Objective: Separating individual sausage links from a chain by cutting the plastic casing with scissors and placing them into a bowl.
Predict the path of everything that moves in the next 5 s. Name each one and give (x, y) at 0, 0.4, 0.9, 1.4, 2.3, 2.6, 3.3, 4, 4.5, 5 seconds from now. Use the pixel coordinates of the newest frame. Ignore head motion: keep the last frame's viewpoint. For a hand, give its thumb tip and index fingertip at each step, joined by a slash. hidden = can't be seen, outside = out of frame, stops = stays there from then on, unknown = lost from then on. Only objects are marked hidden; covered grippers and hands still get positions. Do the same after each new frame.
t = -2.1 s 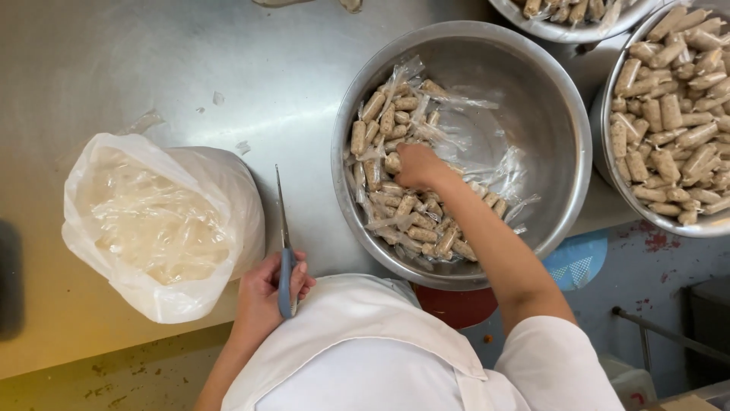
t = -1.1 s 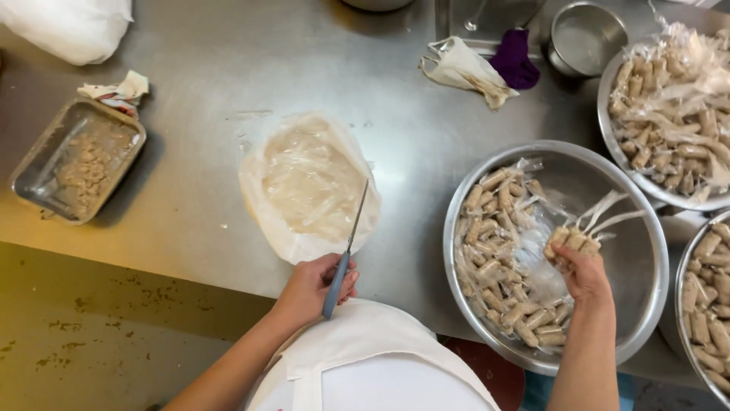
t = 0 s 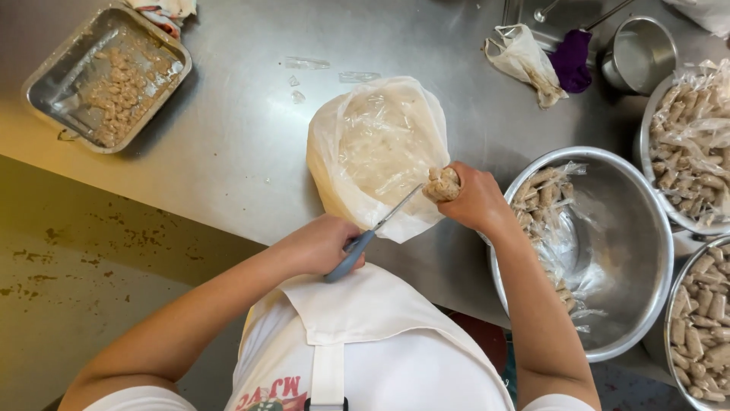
blue-handled scissors: (371, 233) (372, 235) (371, 230) (370, 229) (361, 215) (414, 247) (407, 230) (391, 224) (391, 227) (371, 217)
bunch of sausage links: (443, 184) (435, 185) (427, 190) (428, 191) (442, 194) (498, 146) (476, 159) (472, 166) (462, 167) (466, 172)
left hand: (369, 266)/(352, 260) (364, 265)/(353, 259) (362, 263)/(357, 264) (361, 261)/(356, 266) (359, 240)/(353, 248) (414, 277)/(412, 293) (412, 255)/(409, 266) (397, 242)/(393, 257) (396, 249)/(392, 262) (375, 233)/(373, 251)
right hand: (440, 209)/(441, 182) (444, 206)/(441, 182) (438, 213)/(436, 192) (438, 212)/(437, 191) (438, 214)/(437, 186) (493, 142)/(486, 128) (473, 152)/(468, 140) (472, 159)/(470, 148) (456, 161)/(453, 150) (458, 166)/(467, 161)

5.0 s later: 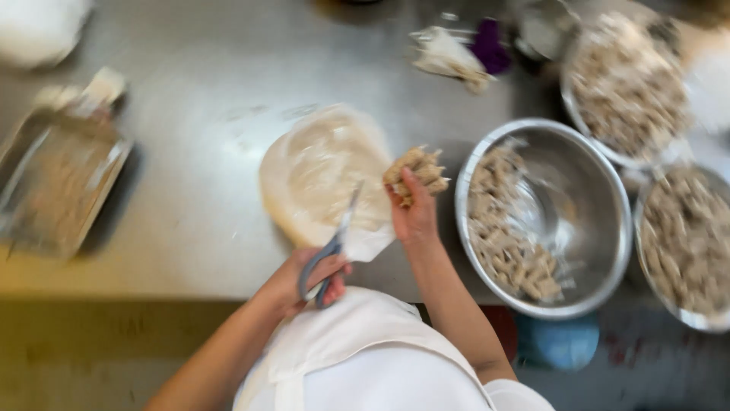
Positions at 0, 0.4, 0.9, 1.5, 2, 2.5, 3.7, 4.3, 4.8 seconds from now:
blue-handled scissors: (336, 243) (359, 221) (482, 232) (478, 225) (474, 233) (471, 235) (476, 231) (438, 263) (359, 253)
bunch of sausage links: (415, 175) (599, 239) hidden hidden hidden hidden hidden hidden hidden
bunch of sausage links: hidden hidden hidden (521, 164) (495, 201) (508, 199) (494, 211) (508, 200) (421, 195)
left hand: (344, 257)/(348, 274) (365, 236)/(369, 249) (494, 247)/(489, 252) (493, 238)/(487, 246) (488, 248)/(484, 252) (485, 250)/(480, 255) (490, 249)/(477, 235) (445, 294)/(420, 288) (359, 284)/(348, 279)
right hand: (406, 172)/(413, 165) (596, 230)/(598, 230) (552, 175)/(553, 173) (527, 170)/(518, 177) (493, 212)/(498, 195) (496, 212)/(504, 194) (504, 223)/(487, 195) (494, 224)/(497, 191) (418, 219)/(420, 187)

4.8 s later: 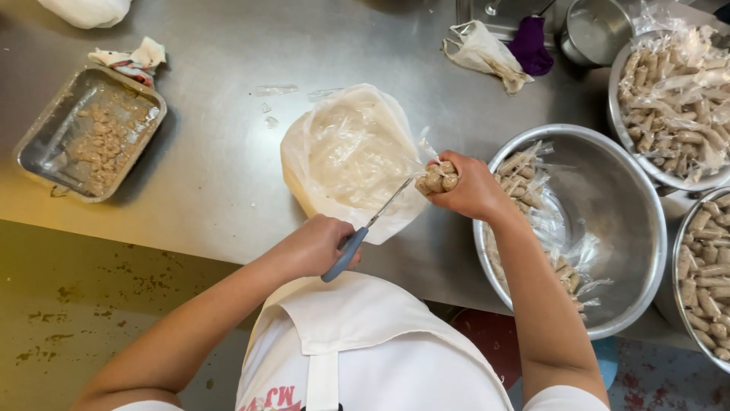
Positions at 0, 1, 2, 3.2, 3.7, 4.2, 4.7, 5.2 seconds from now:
blue-handled scissors: (365, 229) (325, 227) (324, 229) (339, 222) (332, 214) (336, 213) (340, 217) (337, 199)
bunch of sausage links: (437, 178) (376, 180) (432, 147) (412, 159) (414, 161) (408, 165) (405, 169) (529, 209)
left hand: (361, 260)/(351, 255) (315, 258)/(315, 250) (321, 260)/(326, 269) (343, 246)/(340, 255) (333, 233)/(341, 250) (340, 233)/(341, 248) (346, 239)/(350, 250) (342, 215)/(347, 226)
right hand: (430, 202)/(437, 170) (367, 203)/(370, 158) (426, 140)/(437, 120) (413, 149)/(414, 139) (418, 150)/(418, 139) (414, 155)/(416, 145) (416, 154)/(413, 145) (557, 211)/(541, 192)

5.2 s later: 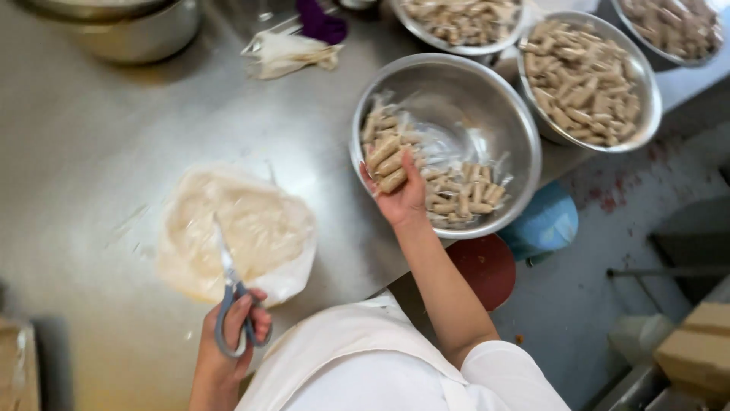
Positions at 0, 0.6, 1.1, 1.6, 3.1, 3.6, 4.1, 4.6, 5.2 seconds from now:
blue-handled scissors: (233, 285) (326, 203) (342, 208) (370, 171) (351, 198) (332, 235) (311, 268) (288, 283) (272, 286)
bunch of sausage links: hidden hidden (379, 140) (395, 126) (401, 122) (407, 139) (321, 185) (299, 200) (293, 215)
left hand: (247, 295)/(263, 297) (341, 208)/(348, 215) (357, 212)/(364, 219) (390, 187)/(374, 169) (373, 204)/(363, 200) (355, 251)/(341, 247) (329, 298)/(309, 303) (304, 306)/(293, 316) (289, 307)/(288, 312)
right hand: (405, 152)/(389, 142) (457, 125)/(454, 122) (373, 142)/(383, 137) (398, 105)/(379, 111) (409, 137)/(401, 112) (412, 159)/(411, 142) (332, 215)/(331, 192) (315, 227)/(301, 210) (311, 237)/(297, 221)

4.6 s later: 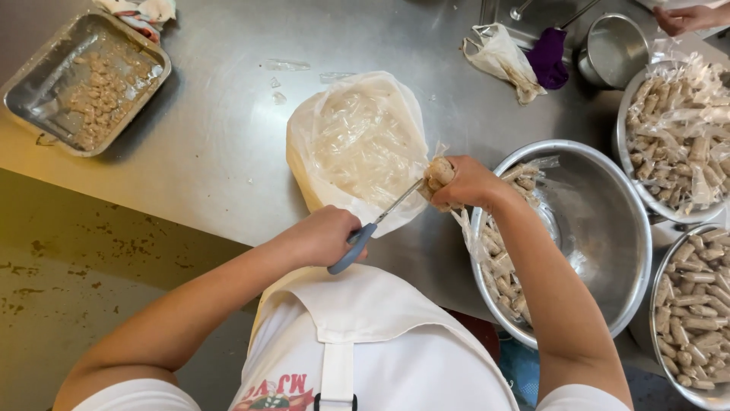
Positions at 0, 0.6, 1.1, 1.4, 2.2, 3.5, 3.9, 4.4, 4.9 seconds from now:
blue-handled scissors: (373, 226) (361, 216) (355, 224) (351, 225) (343, 214) (378, 225) (370, 221) (350, 225) (347, 219)
bunch of sausage links: (438, 177) (427, 183) (420, 179) (416, 177) (447, 139) (447, 144) (437, 154) (426, 164) (419, 173)
left hand: (368, 254)/(351, 252) (359, 243)/(351, 246) (353, 254)/(350, 253) (352, 257)/(341, 259) (350, 238)/(355, 246) (387, 249)/(384, 262) (376, 247)/(371, 254) (356, 247)/(356, 258) (354, 241)/(353, 252)
right hand: (430, 207)/(429, 185) (425, 212)/(421, 189) (437, 194)/(436, 179) (437, 193)/(436, 177) (420, 159)/(433, 162) (452, 131)/(442, 127) (440, 139)/(431, 138) (419, 149)/(424, 152) (412, 161)/(424, 163)

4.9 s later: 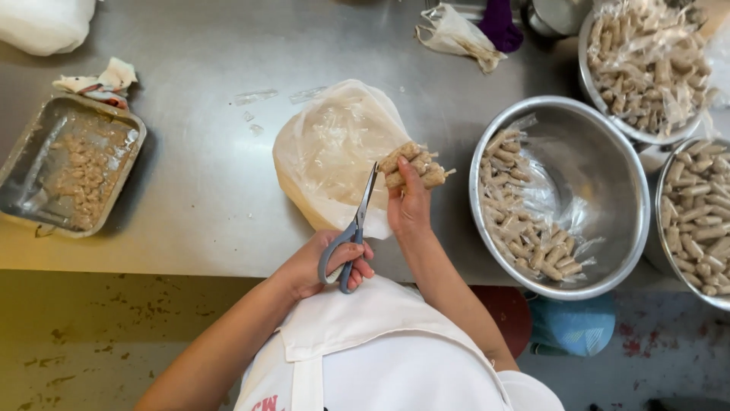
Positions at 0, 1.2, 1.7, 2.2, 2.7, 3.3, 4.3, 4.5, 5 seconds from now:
blue-handled scissors: (356, 228) (458, 187) (452, 189) (428, 196) (287, 119) (276, 109) (233, 182) (272, 173) (281, 187)
left hand: (368, 247)/(369, 257) (469, 203)/(466, 214) (466, 203)/(463, 212) (444, 215)/(442, 217) (301, 146)/(284, 126) (294, 141)/(268, 115) (263, 201)/(240, 183) (297, 196)/(276, 174) (304, 207)/(287, 186)
right hand: (401, 157)/(413, 155) (557, 171)/(554, 170) (512, 157)/(493, 142) (495, 174)/(483, 162) (352, 183)/(333, 163) (368, 177)/(346, 155) (511, 172)/(505, 167) (492, 185)/(485, 162) (517, 179)/(516, 168)

